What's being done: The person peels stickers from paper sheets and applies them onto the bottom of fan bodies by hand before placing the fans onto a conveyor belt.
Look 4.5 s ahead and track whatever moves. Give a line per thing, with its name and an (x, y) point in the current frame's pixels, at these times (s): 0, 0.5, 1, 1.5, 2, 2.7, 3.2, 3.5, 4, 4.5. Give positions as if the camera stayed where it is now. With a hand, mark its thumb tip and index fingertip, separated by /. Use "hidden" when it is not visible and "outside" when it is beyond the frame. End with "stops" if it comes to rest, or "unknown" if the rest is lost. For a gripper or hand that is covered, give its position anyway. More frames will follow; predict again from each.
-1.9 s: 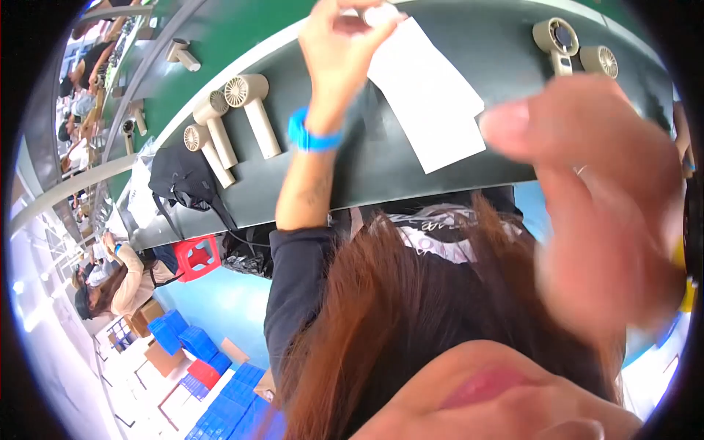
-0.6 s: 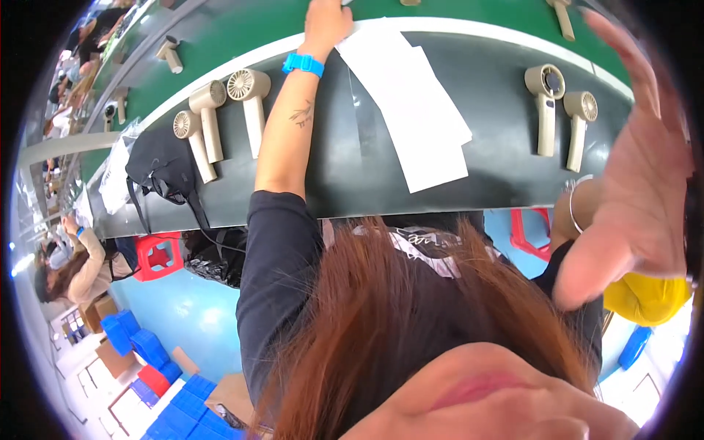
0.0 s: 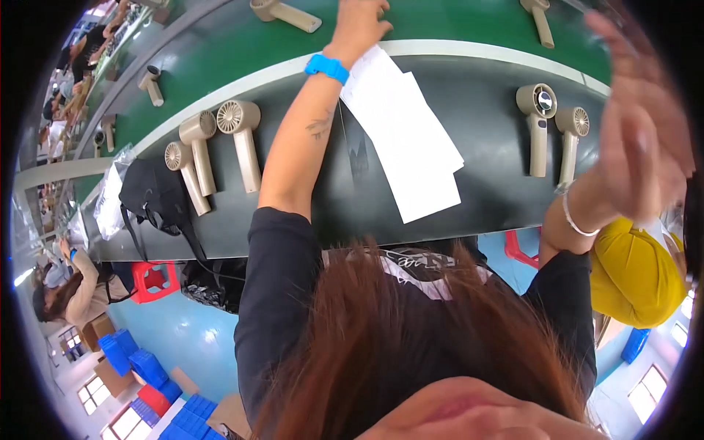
beige handheld fan: hidden (368, 110) (414, 93) (424, 91) (401, 97) (406, 146) (424, 139) (430, 135) stops
small white oval sticker: hidden hidden hidden hidden (448, 145) (424, 167) (428, 166) stops
left hand: (387, 26)/(388, 11) (353, 75)/(330, 34) (403, 80)/(394, 52) (405, 88)/(392, 52) (400, 99)/(384, 65) (419, 180)/(417, 137) (422, 181)/(422, 138) (422, 178)/(426, 139) (422, 179)/(427, 143) (422, 177)/(425, 146)
right hand: (595, 91)/(595, 39) (417, 171)/(415, 148) (439, 137)/(438, 129) (439, 136)/(439, 130) (459, 140)/(460, 140) (444, 162)/(463, 125) stops

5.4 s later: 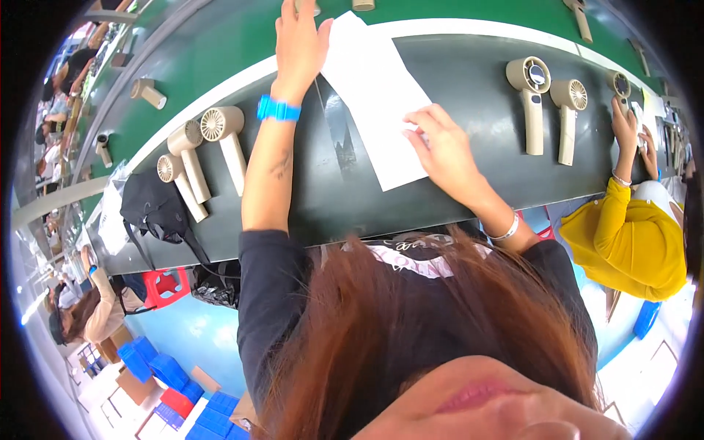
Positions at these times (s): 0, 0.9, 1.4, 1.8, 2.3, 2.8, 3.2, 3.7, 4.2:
beige handheld fan: (313, 9) (141, 106) stops
beige handheld fan: (363, 4) (363, 4) outside (331, 31) (272, 77) (356, 117) (337, 136) stops
white sticker sheet: (372, 104) (372, 113) (304, 144) (304, 144) (371, 106) stops
small white oval sticker: hidden (445, 115) (462, 101) (396, 68) (415, 11) (427, 94) (396, 140) (371, 161) (375, 163)
left hand: (327, 11)/outside (364, 70)/(356, 45) outside (325, 12)/outside (260, 58)/(214, 25) (370, 135)/(355, 105) (368, 148)/(342, 117) (370, 177)/(351, 142) (370, 172)/(355, 144)
right hand: (411, 133)/(407, 120) (459, 116)/(461, 111) (474, 108)/(480, 97) (399, 133)/(436, 65) (398, 70)/(415, 18) (453, 101)/(455, 85) (419, 139)/(418, 108) (395, 152)/(402, 111) (395, 155)/(404, 118)

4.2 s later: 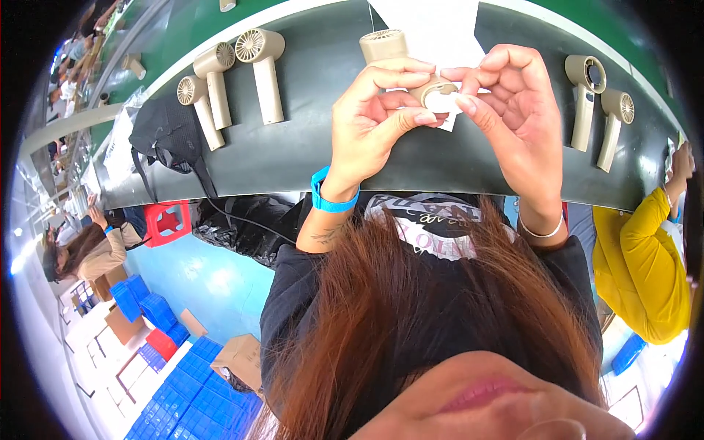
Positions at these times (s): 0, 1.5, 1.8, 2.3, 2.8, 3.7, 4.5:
beige handheld fan: (403, 62) (440, 60) (439, 55) outside outside (214, 4) (214, 4)
white sticker sheet: (437, 44) (437, 44) (437, 44) (373, 11) outside (366, 15) (383, 61)
left hand: (428, 113)/(420, 78) (434, 119)/(426, 79) (436, 118)/(429, 79) outside (409, 16)/(403, 7) (397, 72)/(365, 25) (410, 120)/(404, 61)
right hand: (463, 99)/(482, 64) (468, 101)/(481, 54) (466, 99)/(481, 51) (441, 95)/(431, 62) (449, 68)/(445, 49) (448, 74)/(443, 55) (433, 83)/(432, 78)

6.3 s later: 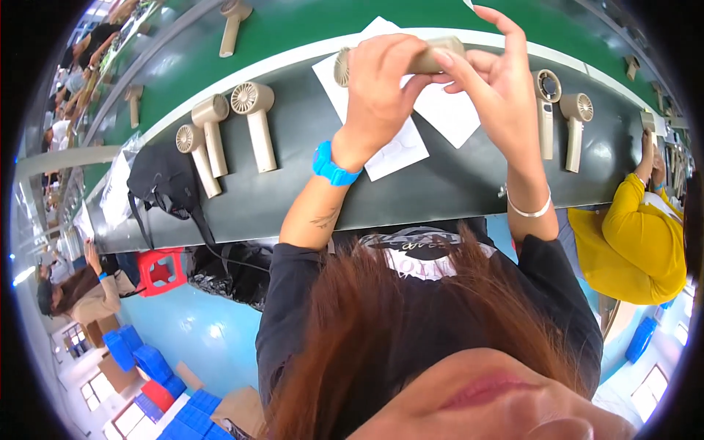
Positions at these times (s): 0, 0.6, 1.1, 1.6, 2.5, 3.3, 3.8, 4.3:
beige handheld fan: (412, 58) (387, 102) (402, 105) (405, 107) (408, 108) (399, 83) hidden hidden
small white oval sticker: (469, 4) (422, 125) (431, 128) (433, 132) (437, 133) (414, 126) hidden hidden
left hand: (430, 79)/(422, 43) (386, 123)/(402, 98) (419, 142)/(423, 102) (420, 142)/(424, 108) (426, 146)/(428, 110) (426, 133)/(414, 100) (349, 112)/(356, 98) (383, 150)/(368, 94)
right hand: (445, 57)/(476, 19) (441, 124)/(455, 88) (455, 123)/(465, 87) (457, 126)/(463, 92) (455, 126)/(461, 90) (419, 82)/(397, 74) outside (376, 129)/(377, 120)

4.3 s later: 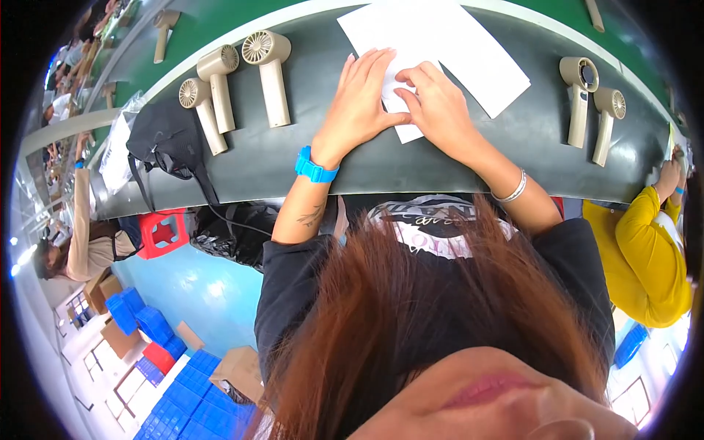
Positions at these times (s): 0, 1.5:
beige handheld fan with dark center: (579, 93) (465, 53)
left hand: (407, 114)/(396, 52) (444, 78)/(435, 23)
right hand: (402, 91)/(402, 81) (467, 75)/outside

